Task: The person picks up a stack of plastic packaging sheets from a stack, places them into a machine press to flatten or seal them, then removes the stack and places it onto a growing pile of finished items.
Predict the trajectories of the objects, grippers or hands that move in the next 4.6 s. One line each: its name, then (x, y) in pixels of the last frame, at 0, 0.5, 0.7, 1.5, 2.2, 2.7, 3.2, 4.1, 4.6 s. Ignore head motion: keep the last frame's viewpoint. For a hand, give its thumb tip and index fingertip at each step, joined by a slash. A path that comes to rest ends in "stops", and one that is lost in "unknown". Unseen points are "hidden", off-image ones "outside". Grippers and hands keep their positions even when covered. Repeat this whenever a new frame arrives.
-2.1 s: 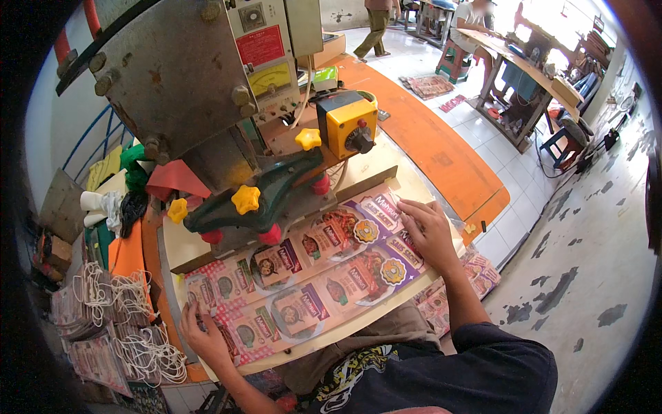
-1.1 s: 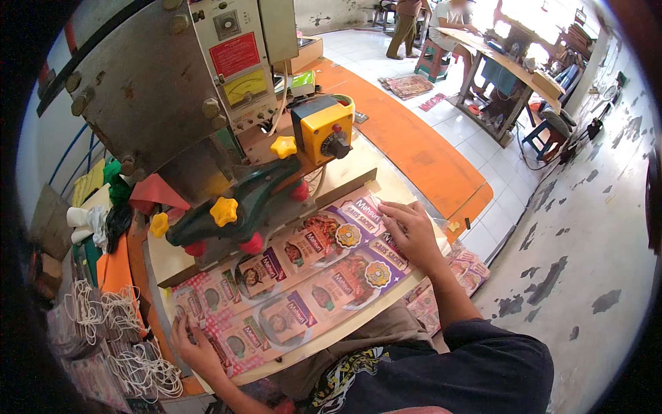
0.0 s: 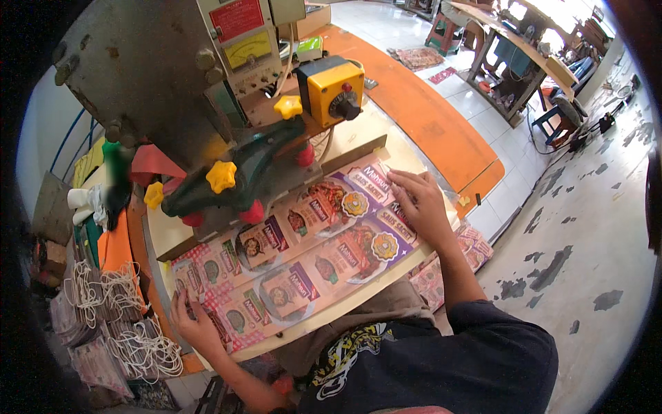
pink Mahsuri plastic packaging sheet: (279, 230) (279, 232) (279, 232) (279, 233) (280, 232) (277, 232) (275, 228) (275, 227) (316, 262)
left hand: (191, 299)/(181, 292) (191, 300)/(182, 290) (191, 300)/(182, 289) (191, 300)/(182, 291) (191, 294)/(179, 285) (191, 294)/(178, 284) (159, 297)/(157, 285) (167, 289)/(168, 275) (182, 323)/(187, 309)
right hand: (398, 190)/(394, 177) (397, 189)/(394, 177) (396, 189)/(393, 177) (398, 190)/(393, 177) (396, 190)/(393, 177) (395, 191)/(393, 177) (402, 175)/(393, 163) (388, 168)/(375, 157) (428, 161)/(419, 150)

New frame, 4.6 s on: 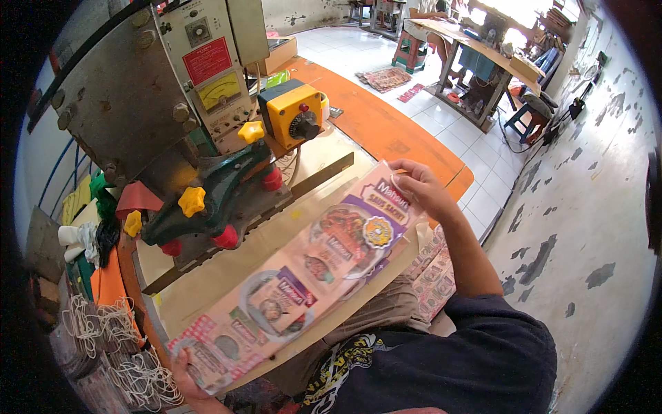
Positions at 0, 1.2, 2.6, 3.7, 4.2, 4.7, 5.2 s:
pink Mahsuri plastic packaging sheet: (298, 284) (347, 260) (349, 229) (311, 294) (272, 319) (272, 305) (282, 310)
left hand: (178, 351)/(182, 339) (266, 303)/(274, 291) (275, 301)/(274, 289) (165, 380)/(159, 360) (145, 383)/(142, 364) (146, 379)/(140, 359) (154, 375)/(147, 358)
right hand: (394, 178)/(385, 169) (258, 300)/(240, 289) (254, 310)/(253, 294) (427, 85)/(435, 86) (460, 96)/(453, 99) (329, 248)/(317, 221) (300, 243)/(302, 234)

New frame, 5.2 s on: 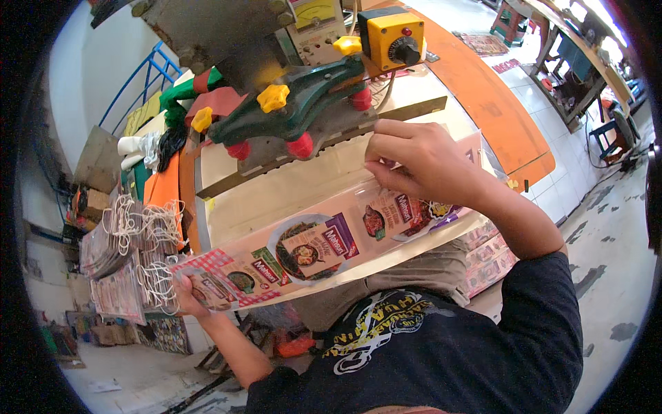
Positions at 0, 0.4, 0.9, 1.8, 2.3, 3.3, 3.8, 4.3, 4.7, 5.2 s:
pink Mahsuri plastic packaging sheet: (336, 236) (309, 240) (305, 267) (300, 268) (325, 256) (339, 280) (319, 263) (315, 237) (329, 244) (330, 227)
left hand: (182, 279)/(181, 261) (167, 284)/(173, 264) (163, 286)/(171, 274) (161, 283)/(171, 269) (176, 286)/(189, 262) (189, 279)/(195, 256) (189, 276)/(194, 253) (189, 277)/(193, 254) (195, 283)/(194, 260) (188, 268)/(196, 258)
right hand: (376, 167)/(381, 158) (489, 91)/(497, 90) (575, 108)/(580, 114) (493, 133)/(479, 144) (480, 154)/(482, 165) (540, 133)/(541, 161) (539, 145)/(538, 162) (502, 213)/(493, 203) (501, 138)/(496, 137) (490, 140)/(481, 157)

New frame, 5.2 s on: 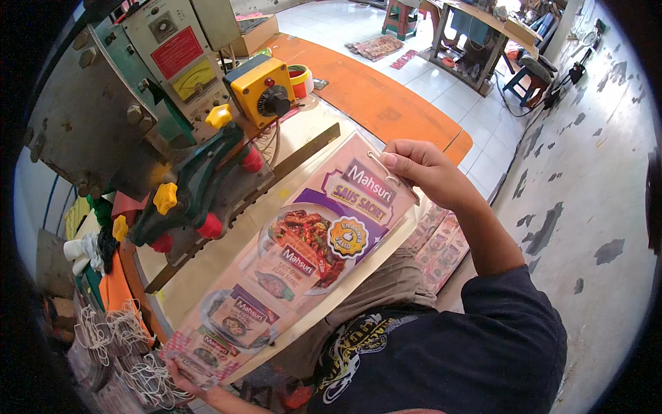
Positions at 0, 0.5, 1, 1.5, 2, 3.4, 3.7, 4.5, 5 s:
pink Mahsuri plastic packaging sheet: (267, 290) (269, 295) (298, 330) (278, 292) stops
left hand: (166, 360)/(169, 350) (164, 359)/(172, 341) (174, 369)/(179, 364) (182, 347)/(173, 338) (182, 345)/(173, 338) (183, 345)/(175, 338) (183, 346)/(175, 337) (182, 349)/(174, 341) (179, 350)/(172, 342)
right hand: (386, 156)/(383, 175) (379, 163)/(379, 183) (410, 232)/(423, 239) (394, 182)/(398, 181) (387, 184)/(383, 180) (427, 132)/(422, 139) (495, 111)/(492, 115) (395, 202)/(397, 198) (382, 210)/(393, 209)

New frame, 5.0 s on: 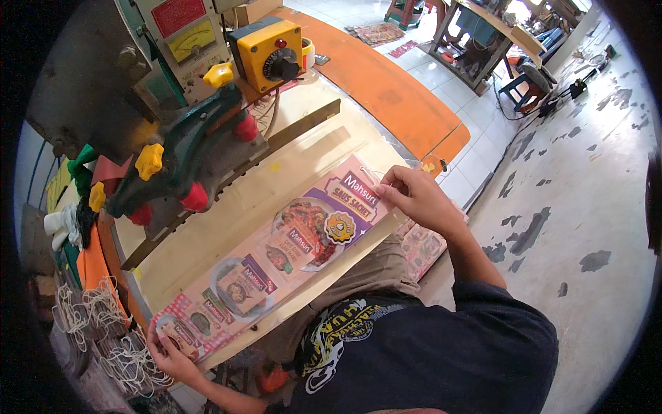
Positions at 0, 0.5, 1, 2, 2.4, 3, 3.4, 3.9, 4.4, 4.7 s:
left hand: (157, 332)/(150, 322) (173, 332)/(169, 332) (180, 335)/(175, 334) (124, 395)/(115, 394) (125, 404)/(114, 398) (134, 413)/(119, 404) (133, 411)/(118, 404) (124, 410)/(115, 407) (129, 398)/(116, 395) (134, 403)/(121, 399)
right hand: (380, 190)/(390, 191) (379, 190)/(390, 186) (386, 185)/(395, 188) (373, 147)/(377, 155) (371, 146)/(374, 154) (365, 148)/(370, 156) (366, 147)/(369, 156) (365, 148)/(368, 155) (360, 151)/(364, 158) (360, 152)/(364, 158)

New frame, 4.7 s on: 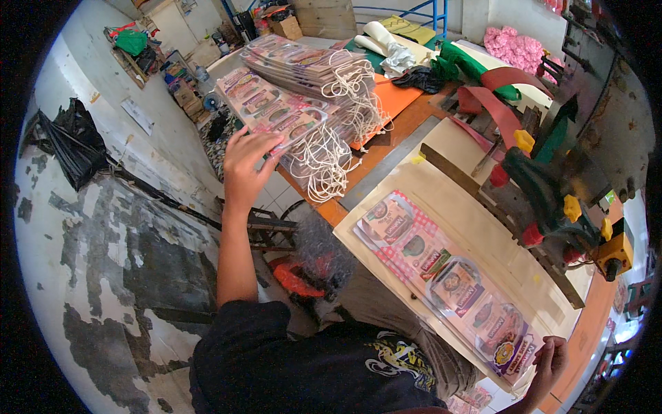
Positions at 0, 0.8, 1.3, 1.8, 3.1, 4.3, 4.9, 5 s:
pink Mahsuri plastic packaging sheet: (265, 108) (286, 123) (281, 127) (254, 126) (299, 108) (492, 343) (486, 376) (485, 375)
left hand: (279, 151)/(281, 136) (232, 132)/(244, 138) (249, 135)/(247, 143) (228, 137)/(239, 133) (261, 148)/(271, 138) (439, 266)/(423, 261) (423, 286)/(404, 265) (422, 284)/(405, 263)
right hand: (552, 339)/(545, 344) (525, 336)/(519, 341) (523, 339)/(517, 343) outside/(516, 412) (527, 378)/(529, 369) (567, 364)/(552, 363) (572, 367)/(555, 359) (572, 366)/(555, 358)

